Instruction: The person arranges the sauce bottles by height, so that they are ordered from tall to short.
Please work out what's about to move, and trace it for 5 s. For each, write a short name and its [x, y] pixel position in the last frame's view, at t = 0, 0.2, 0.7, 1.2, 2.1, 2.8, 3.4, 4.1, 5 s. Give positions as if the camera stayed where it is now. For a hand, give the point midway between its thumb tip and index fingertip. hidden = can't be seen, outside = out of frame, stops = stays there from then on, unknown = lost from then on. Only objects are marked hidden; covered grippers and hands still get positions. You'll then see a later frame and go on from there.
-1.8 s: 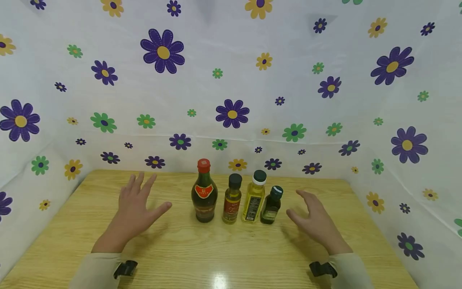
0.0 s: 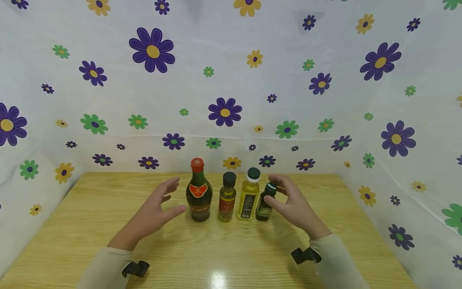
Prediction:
large green bottle with red cap: [199, 194] [199, 194] [199, 194] [199, 194] [195, 193] [191, 181] [197, 172] stops
left hand: [185, 190] [187, 189] [198, 187] [202, 188] [198, 184] [196, 174] [200, 166] stops
right hand: [266, 185] [264, 183] [255, 187] stops

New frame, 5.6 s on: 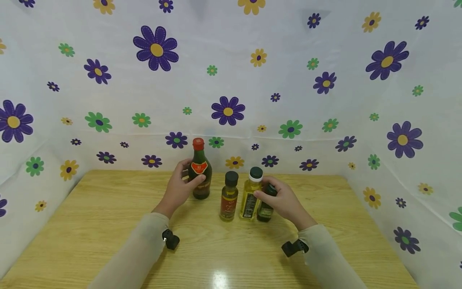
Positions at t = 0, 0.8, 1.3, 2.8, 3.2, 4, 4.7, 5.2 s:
oil bottle with red label and black cap: [230, 198] [230, 198] [230, 198] [229, 198] [230, 198] [216, 203] [196, 206] [196, 206]
left hand: [201, 166] [196, 173] [215, 189] [231, 191] [232, 192] [220, 197] [201, 201] [200, 201]

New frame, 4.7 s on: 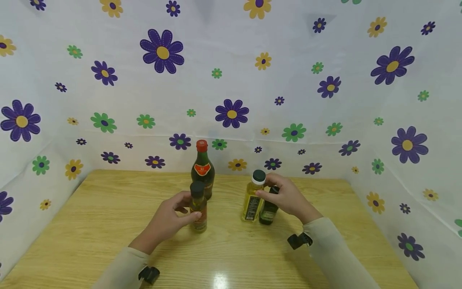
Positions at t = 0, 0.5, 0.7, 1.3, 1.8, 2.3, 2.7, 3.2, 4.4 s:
yellow oil bottle with white-rimmed cap: [253, 197] [253, 198] [255, 191] [240, 173] [235, 173] [229, 173] stops
right hand: [256, 188] [256, 189] [257, 183] [241, 166] [236, 163] [231, 163] stops

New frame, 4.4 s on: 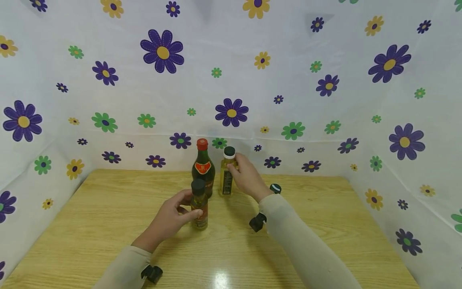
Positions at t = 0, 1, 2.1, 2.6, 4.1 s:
small dark green bottle: [275, 189] [275, 189] [275, 189] [271, 200] [300, 206]
right hand: [229, 160] [236, 159] [271, 182] [270, 195] [296, 199]

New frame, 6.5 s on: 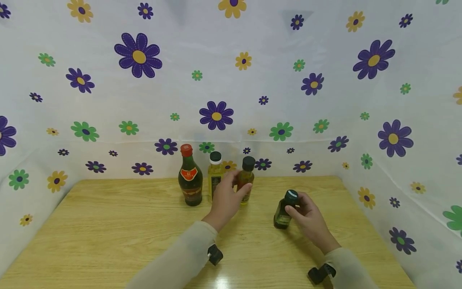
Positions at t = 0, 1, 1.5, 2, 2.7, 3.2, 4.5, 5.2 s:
small dark green bottle: [285, 210] [285, 210] [285, 210] [286, 210] [285, 210] [285, 209] [275, 201] [272, 189]
left hand: [249, 177] [245, 176] [244, 177] [239, 187] [179, 172] [183, 171] [189, 174] [188, 174]
right hand: [287, 199] [287, 200] [287, 201] [288, 202] [288, 200] [288, 200] [277, 192] [273, 179]

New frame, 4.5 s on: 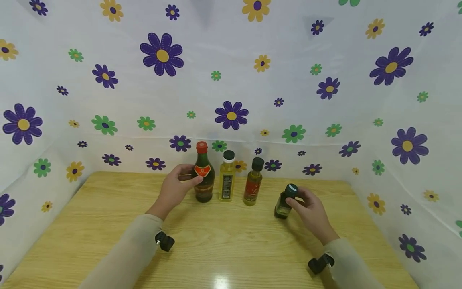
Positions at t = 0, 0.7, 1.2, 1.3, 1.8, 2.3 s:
small dark green bottle: [285, 201] [282, 190] [278, 189] [277, 189] stops
right hand: [287, 193] [283, 180] [278, 180] stops

